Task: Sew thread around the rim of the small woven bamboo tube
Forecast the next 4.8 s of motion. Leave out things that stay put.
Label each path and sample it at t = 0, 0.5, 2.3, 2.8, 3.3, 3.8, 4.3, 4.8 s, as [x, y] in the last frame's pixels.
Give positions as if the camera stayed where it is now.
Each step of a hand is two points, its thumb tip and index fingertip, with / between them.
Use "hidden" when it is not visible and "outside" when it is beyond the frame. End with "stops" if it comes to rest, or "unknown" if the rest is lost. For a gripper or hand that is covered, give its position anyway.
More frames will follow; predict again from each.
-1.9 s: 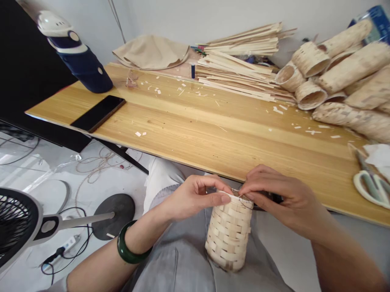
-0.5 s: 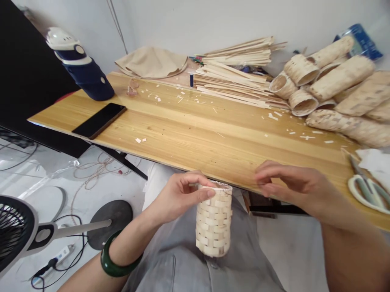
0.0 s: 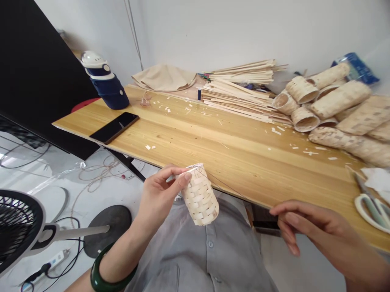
small woven bamboo tube: [199, 195] [205, 201] [212, 217] [209, 217] [218, 229] [218, 237] [221, 238] [222, 238]
needle with brown thread: [238, 191] [240, 190] hidden hidden [254, 198] [247, 197] [237, 214] [238, 213]
left hand: [191, 173]/[190, 176] [198, 176]/[199, 179] [214, 194]/[215, 197] [207, 195]/[205, 199] [222, 203]/[222, 205] [223, 210]/[224, 211] [227, 212]/[229, 214] [230, 210]/[228, 214]
right hand: [280, 212]/[268, 217] [270, 198]/[263, 198] unknown

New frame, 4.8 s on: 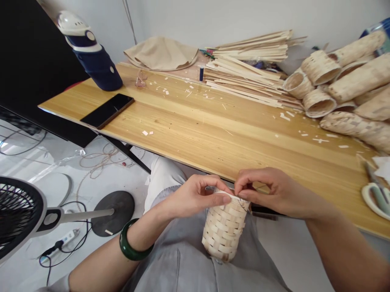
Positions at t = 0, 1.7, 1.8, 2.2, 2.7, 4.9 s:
small woven bamboo tube: [225, 227] [215, 224] [218, 227] [228, 233] [216, 212] [220, 214]
needle with brown thread: [243, 202] hidden hidden [250, 203] [254, 191] hidden
left hand: [235, 199]/[231, 203] [225, 198]/[224, 201] [229, 208]/[229, 209] [244, 230]/[248, 230] [223, 193]/[222, 194] [220, 181]/[215, 188]

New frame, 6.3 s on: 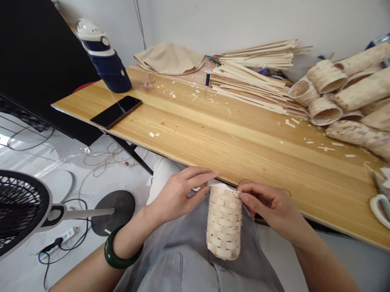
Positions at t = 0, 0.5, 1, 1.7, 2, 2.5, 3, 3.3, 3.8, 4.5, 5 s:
small woven bamboo tube: [224, 222] [225, 223] [224, 223] [225, 228] [226, 229] [226, 229] [229, 232] stops
needle with brown thread: [250, 182] [250, 182] [250, 181] [253, 182] [253, 183] [254, 183] [250, 199] [246, 205] [245, 206] [246, 209] [248, 201]
left hand: [208, 189]/[221, 177] [222, 191]/[237, 187] [227, 182]/[230, 195] [233, 192]/[236, 197] [232, 187]/[234, 199] [234, 197]/[233, 199] [237, 204]/[236, 205] [238, 207]/[238, 207] [238, 208]/[239, 209] [240, 208]/[239, 210] [241, 203]/[238, 206]
right hand: [239, 194]/[235, 199] [239, 194]/[235, 199] [238, 193]/[235, 199] [238, 196]/[233, 201] [239, 197]/[234, 202] [240, 199]/[234, 203] [254, 191]/[244, 183] [250, 196]/[243, 202] [253, 200]/[244, 206] [244, 204]/[238, 208] [249, 193]/[239, 187]

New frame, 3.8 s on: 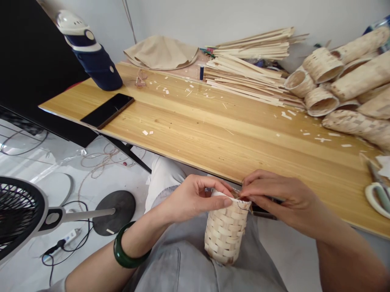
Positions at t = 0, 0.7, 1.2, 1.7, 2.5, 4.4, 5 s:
small woven bamboo tube: [226, 229] [227, 229] [227, 227] [193, 184] [205, 190] [194, 197] [197, 201]
needle with brown thread: [241, 200] [242, 203] [245, 196] [243, 171] [218, 169] hidden hidden
left hand: [234, 203]/[235, 204] [236, 203]/[235, 205] [236, 198]/[234, 201] [189, 161]/[190, 165] [211, 170]/[213, 171] [201, 175]/[202, 176] [203, 175]/[199, 180]
right hand: [249, 194]/[240, 200] [240, 198]/[235, 203] [245, 187]/[235, 182] [291, 189]/[275, 184] [230, 175]/[221, 171] unknown

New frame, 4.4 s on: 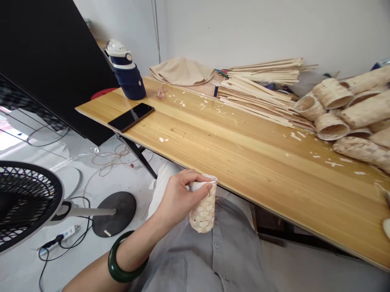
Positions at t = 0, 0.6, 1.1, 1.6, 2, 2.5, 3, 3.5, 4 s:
small woven bamboo tube: [203, 205] [206, 210] [220, 228] [220, 231] [223, 233] [222, 231] [220, 228] [198, 189] [210, 197]
needle with brown thread: hidden hidden [253, 200] [235, 210] [237, 214] [236, 215] [237, 198] [243, 189] [244, 184]
left hand: [211, 184]/[212, 186] [214, 185]/[209, 189] [228, 202]/[228, 205] [228, 209]/[228, 211] [232, 211]/[234, 214] [231, 210]/[230, 211] [227, 202]/[227, 203] [199, 171]/[200, 172] [211, 176]/[212, 176]

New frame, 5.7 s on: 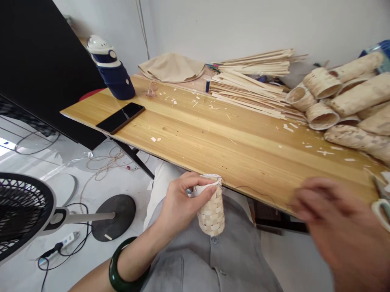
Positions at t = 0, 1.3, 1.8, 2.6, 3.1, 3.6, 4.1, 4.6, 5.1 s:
small woven bamboo tube: [210, 207] [202, 192] [199, 192] [226, 233] [229, 230] [228, 229] [228, 231] [229, 232] [230, 234]
needle with brown thread: [256, 192] hidden hidden [236, 203] [239, 201] [239, 200] [239, 201] [244, 193] [247, 192]
left hand: [215, 186]/[217, 187] [200, 171]/[201, 173] [195, 170]/[194, 174] [228, 197]/[233, 194] [208, 201]/[227, 189] [212, 191]/[223, 191] [208, 198]/[225, 197] [216, 200]/[228, 199] [233, 204]/[227, 206]

